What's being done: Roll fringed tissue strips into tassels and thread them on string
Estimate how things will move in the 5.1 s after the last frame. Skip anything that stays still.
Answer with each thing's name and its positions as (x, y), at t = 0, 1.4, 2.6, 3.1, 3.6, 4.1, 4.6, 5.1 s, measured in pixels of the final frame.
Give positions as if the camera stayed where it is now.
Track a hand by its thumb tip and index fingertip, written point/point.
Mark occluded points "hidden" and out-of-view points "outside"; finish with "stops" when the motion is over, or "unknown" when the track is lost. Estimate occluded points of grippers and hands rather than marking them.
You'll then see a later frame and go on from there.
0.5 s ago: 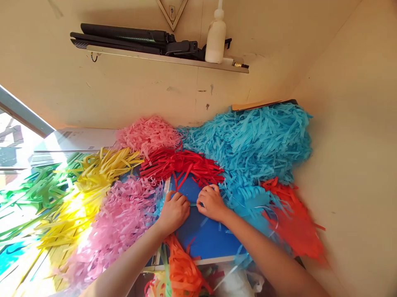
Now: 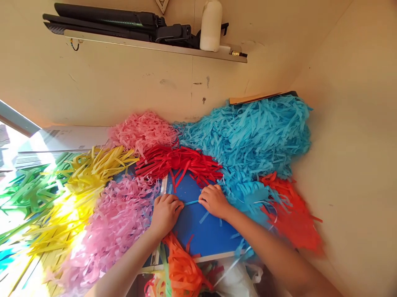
light blue tissue tassel: (191, 202) (207, 220) (203, 242) (194, 247) (196, 253) (200, 252) (207, 255) (204, 261)
left hand: (183, 204)/(183, 205) (190, 217)/(200, 218) (205, 232)/(206, 234) (196, 216)/(192, 215) (201, 210)/(198, 212) (208, 220)/(209, 222) (214, 232)/(218, 232) (221, 240)/(218, 238)
right hand: (199, 201)/(201, 201) (197, 219)/(199, 225) (210, 216)/(209, 221) (210, 179)/(207, 180) (217, 176)/(212, 175) (213, 225)/(208, 217) (221, 230)/(218, 226) (220, 235)/(218, 237)

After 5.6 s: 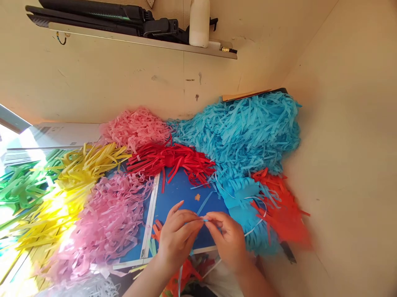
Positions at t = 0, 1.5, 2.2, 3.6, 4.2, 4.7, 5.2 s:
light blue tissue tassel: (202, 223) (195, 246) (193, 247) (175, 246) stops
white string: (254, 228) (206, 219) (210, 217) (245, 226) (253, 213) stops
left hand: (197, 224)/(204, 227) (197, 216)/(193, 213) (196, 219)/(191, 216) unknown
right hand: (208, 221)/(204, 216) (213, 222)/(208, 226) (215, 219)/(212, 227) (240, 174)/(239, 170) (182, 164)/(184, 164) (181, 159)/(180, 162) (166, 172)/(170, 161)

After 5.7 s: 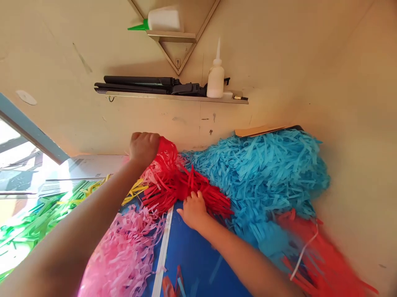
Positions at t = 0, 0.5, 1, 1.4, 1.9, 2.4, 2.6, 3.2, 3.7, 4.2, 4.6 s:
red fringed tissue strip: (163, 157) (166, 207) (204, 245) (201, 252) (200, 264) (201, 262) (201, 261) (205, 257) (203, 256) stops
left hand: (160, 144)/(162, 146) (155, 233)/(163, 222) (191, 267)/(200, 257) (201, 272)/(203, 273) (188, 257)/(186, 263) (190, 253)/(183, 261) (190, 253)/(186, 254) (192, 270)/(197, 263) (186, 265)/(195, 261) (187, 267)/(194, 262) (189, 254)/(186, 262)
right hand: (177, 212)/(184, 204) (145, 252)/(144, 236) (254, 240)/(243, 232) (216, 283)/(209, 270) (213, 252)/(211, 256) (214, 251)/(214, 255) (213, 250)/(214, 253) (221, 263)/(210, 254) (216, 258)/(216, 261) (214, 260)/(215, 263) (212, 257)/(217, 259)

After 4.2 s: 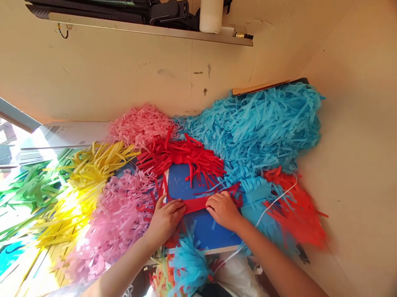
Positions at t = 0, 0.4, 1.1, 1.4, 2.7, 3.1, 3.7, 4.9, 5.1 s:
red fringed tissue strip: (195, 205) (195, 206) (195, 205) (195, 204) (195, 202) (198, 201) (197, 203) (203, 218) (211, 235)
left hand: (182, 212)/(189, 209) (184, 204)/(181, 209) (185, 205)/(188, 205) (190, 208)/(191, 207) (185, 204)/(189, 205) (194, 201)/(195, 203) (187, 203)/(186, 205) (195, 218)/(203, 220) (198, 222)/(204, 223)
right hand: (206, 207)/(206, 208) (204, 204)/(208, 206) (203, 203)/(202, 203) (200, 204)/(202, 206) (205, 202)/(204, 204) (203, 199)/(203, 201) (208, 201)/(211, 204) (199, 224)/(202, 227) (206, 229)/(209, 226)

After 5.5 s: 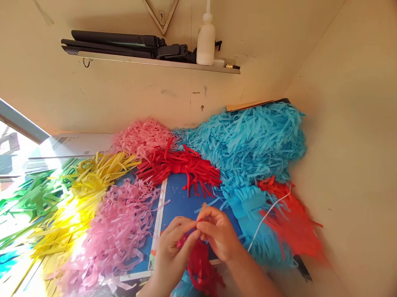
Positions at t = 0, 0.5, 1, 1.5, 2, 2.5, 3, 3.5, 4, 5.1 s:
red fringed tissue strip: (198, 257) (180, 242) (185, 252) (182, 253) (185, 253) (187, 252) (190, 253) (204, 248) (210, 242) (215, 237)
left hand: (196, 229)/(202, 226) (179, 207)/(178, 211) (189, 212)/(188, 215) (183, 216)/(183, 223) (190, 214)/(189, 220) (191, 215)/(190, 220) (197, 220)/(199, 223) (206, 230)/(209, 234) (208, 239)/(213, 241) (210, 236)/(216, 239)
right hand: (195, 227)/(198, 223) (206, 183)/(204, 185) (214, 186)/(210, 185) (205, 185)/(201, 186) (210, 182)/(205, 182) (208, 177)/(207, 177) (206, 221)/(199, 217) (212, 232)/(211, 226) (219, 239)/(215, 239) (220, 235)/(214, 234)

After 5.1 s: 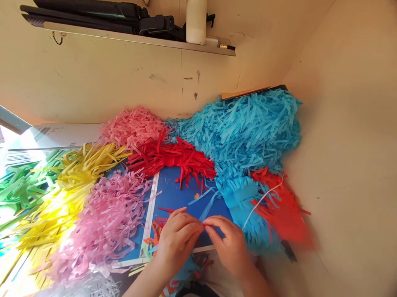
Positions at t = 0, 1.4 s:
right hand: (208, 225)/(203, 224) (276, 175)/(268, 176)

